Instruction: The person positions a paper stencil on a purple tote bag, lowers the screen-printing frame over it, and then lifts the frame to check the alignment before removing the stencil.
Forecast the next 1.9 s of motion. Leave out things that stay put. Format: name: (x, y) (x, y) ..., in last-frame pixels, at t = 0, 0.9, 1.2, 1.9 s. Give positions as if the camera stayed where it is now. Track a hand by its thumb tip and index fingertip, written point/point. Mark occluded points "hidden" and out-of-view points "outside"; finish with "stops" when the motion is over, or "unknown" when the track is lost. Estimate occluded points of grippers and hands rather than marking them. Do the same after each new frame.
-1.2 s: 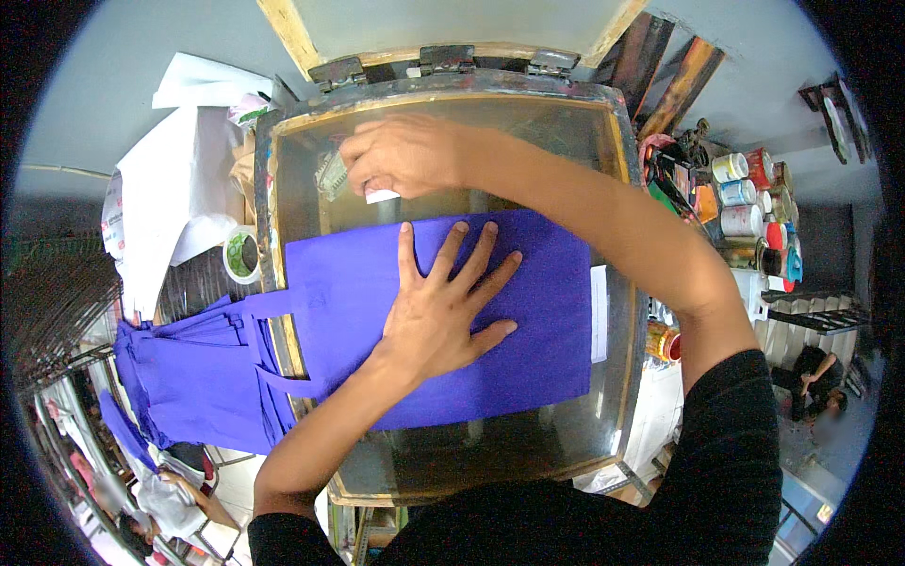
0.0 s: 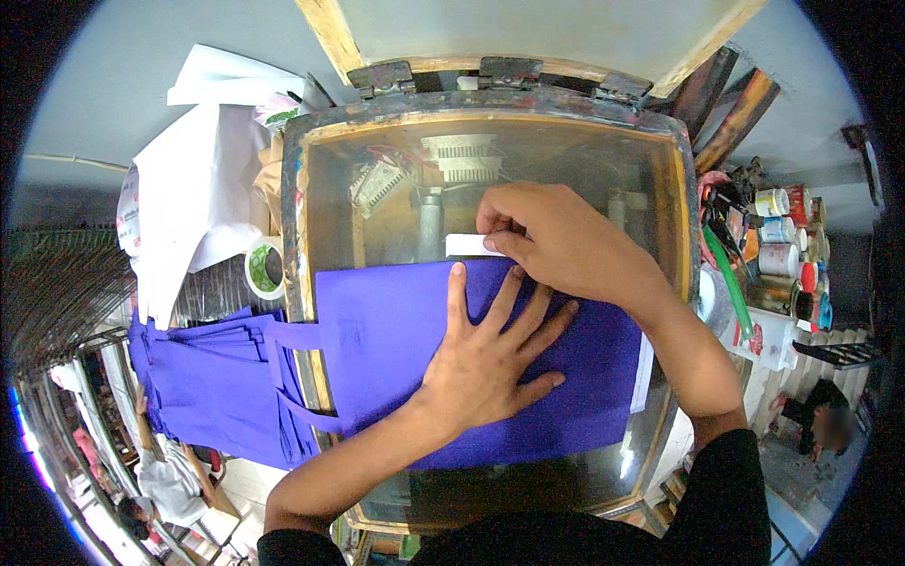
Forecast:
right hand: (488, 243)/(491, 228) (473, 252)/(483, 237) (498, 249)/(501, 234) (537, 241)/(542, 231)

